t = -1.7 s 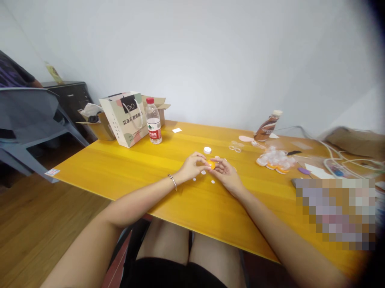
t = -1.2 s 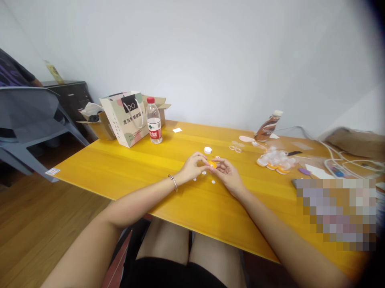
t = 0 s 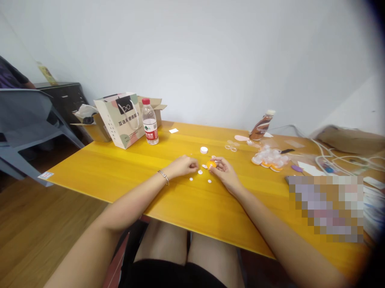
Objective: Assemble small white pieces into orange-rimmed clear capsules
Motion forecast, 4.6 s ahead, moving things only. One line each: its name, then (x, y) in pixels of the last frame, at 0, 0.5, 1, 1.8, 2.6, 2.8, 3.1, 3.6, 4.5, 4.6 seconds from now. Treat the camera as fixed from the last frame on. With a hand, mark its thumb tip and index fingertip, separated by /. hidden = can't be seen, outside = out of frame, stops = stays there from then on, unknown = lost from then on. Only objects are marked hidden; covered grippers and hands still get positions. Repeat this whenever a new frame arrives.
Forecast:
white round capsule shell: (204, 150) (204, 150) (204, 150) (204, 150) (204, 150) (205, 150) (204, 152) (201, 158) (207, 164) (207, 164)
left hand: (195, 169)/(197, 170) (201, 166)/(200, 165) (204, 164)/(204, 166) (203, 167)/(202, 168) (205, 152)/(204, 150) (207, 153)/(208, 145) (205, 151)/(203, 154) (201, 156)/(206, 153) (208, 167)/(211, 160) (207, 167)/(211, 161)
right hand: (210, 166)/(212, 161) (208, 169)/(208, 163) (205, 170)/(204, 164) (204, 172)/(206, 164) (212, 164)/(212, 159) (213, 164)/(214, 158) (215, 163)/(215, 157) (210, 167)/(211, 159) stops

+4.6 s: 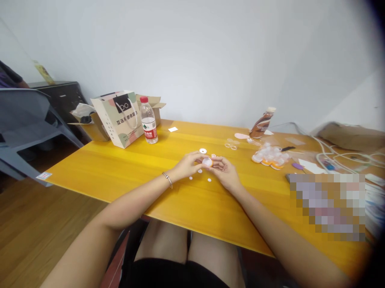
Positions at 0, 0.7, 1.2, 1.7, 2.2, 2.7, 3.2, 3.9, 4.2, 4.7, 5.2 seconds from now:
white round capsule shell: (207, 162) (206, 162) (205, 165) (204, 185) stops
small white slotted insert: hidden hidden hidden hidden hidden hidden (221, 161) (209, 161) stops
left hand: (207, 166)/(211, 159) (207, 168)/(212, 159) (207, 170)/(208, 165) (208, 184)/(210, 176) (207, 165)/(207, 166) (207, 164)/(207, 166) (219, 170)/(221, 170) (209, 162)/(212, 158) stops
right hand: (207, 167)/(211, 160) (211, 165)/(212, 158) (212, 163)/(215, 158) (219, 162)/(221, 160) (212, 166)/(211, 166) (207, 168)/(206, 168) (225, 156)/(224, 159) (214, 161)/(212, 162) stops

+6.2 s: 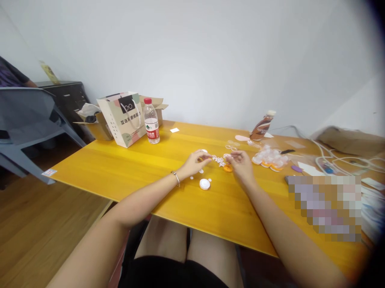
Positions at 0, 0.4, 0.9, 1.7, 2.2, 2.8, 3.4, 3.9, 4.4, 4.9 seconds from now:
small white slotted insert: (227, 157) (227, 157) (215, 161) (214, 161) (212, 162) (210, 164) (212, 162) (209, 162) (208, 161) (208, 171)
left hand: (211, 160)/(213, 158) (211, 164)/(218, 158) (213, 167)/(211, 166) (209, 159)/(208, 156) (208, 157)/(208, 155) (211, 165)/(215, 161) (212, 162)/(213, 159) (212, 162)/(209, 161) (210, 162)/(210, 159) (211, 174)/(210, 171)
right hand: (226, 157)/(232, 155) (226, 156)/(227, 153) (216, 161)/(215, 157) (215, 162)/(217, 159) (213, 165)/(213, 160) (212, 166)/(212, 158) (213, 165)/(215, 158) (212, 165)/(216, 160) (204, 188)/(204, 180) (205, 182)/(205, 173)

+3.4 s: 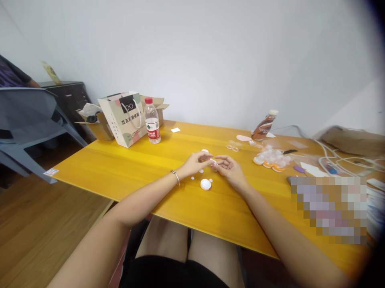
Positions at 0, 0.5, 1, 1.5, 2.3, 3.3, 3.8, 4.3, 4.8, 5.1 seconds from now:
white round capsule shell: (206, 185) (206, 185) (206, 183) (209, 178) (210, 178) (209, 181) (211, 170) stops
small white slotted insert: (213, 162) (210, 162) (209, 161) (209, 171) (211, 173) (211, 178) (211, 166) hidden hidden hidden
clear plastic cap: (230, 146) (230, 146) (230, 146) (230, 146) (230, 146) (225, 149) (206, 153) (210, 161) (210, 162) (213, 162)
left hand: (213, 162)/(214, 158) (213, 162)/(210, 161) (211, 162)/(211, 159) (212, 174)/(211, 171) (213, 178)/(211, 176) (223, 151)/(227, 148) (204, 151)/(205, 150) (212, 165)/(211, 158) (212, 163)/(213, 159) (213, 162)/(218, 157)
right hand: (214, 165)/(216, 158) (213, 165)/(217, 160) (205, 188)/(205, 180) (206, 183)/(206, 173) (206, 182)/(211, 177) (209, 190)/(205, 180) (209, 175)/(206, 168) (210, 171)/(207, 166) (210, 171)/(206, 166) (211, 170)/(209, 170)

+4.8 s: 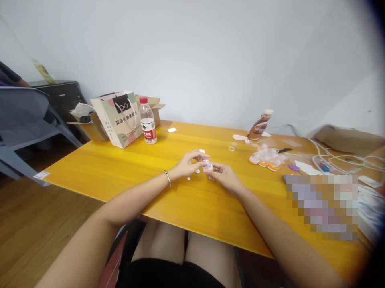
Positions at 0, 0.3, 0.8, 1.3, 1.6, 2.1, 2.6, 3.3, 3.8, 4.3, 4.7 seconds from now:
left hand: (207, 163)/(209, 159) (208, 162)/(214, 156) (206, 152)/(208, 152) (205, 162)/(215, 158) (208, 164)/(209, 159) (208, 160)/(213, 158) (209, 163)/(214, 158) (208, 158)/(213, 153) (208, 160)/(210, 152) (206, 159)/(209, 154) (204, 160)/(207, 150)
right hand: (206, 171)/(201, 166) (206, 170)/(204, 171) (204, 168)/(202, 169) (205, 170)/(203, 170) (201, 170)/(200, 167) (206, 170)/(205, 173) (208, 171)/(204, 172) (208, 168)/(206, 168) (206, 167)/(205, 167) (204, 171)/(203, 170) (203, 172)/(201, 170)

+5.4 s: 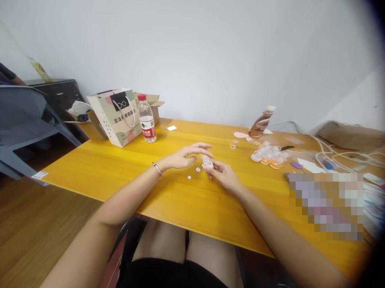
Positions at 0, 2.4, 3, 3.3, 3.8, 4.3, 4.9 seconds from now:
white round capsule shell: (208, 166) (257, 153) (258, 159) stops
clear plastic cap: (206, 160) (259, 148) hidden hidden hidden hidden hidden
flat white disc with center hole: hidden (202, 150) (202, 150) (200, 155) (206, 169) (204, 172) (204, 172)
left hand: (204, 160)/(212, 157) (201, 171)/(200, 168) (199, 157)/(204, 152) (198, 156)/(201, 156) (203, 169)/(204, 169) (191, 155)/(192, 154) (189, 151)/(189, 153)
right hand: (205, 169)/(202, 165) (247, 153)/(258, 151) (226, 158)/(226, 159) (223, 159)/(223, 160) (224, 160)/(224, 161) (223, 160)/(223, 161) (213, 164)/(213, 165)

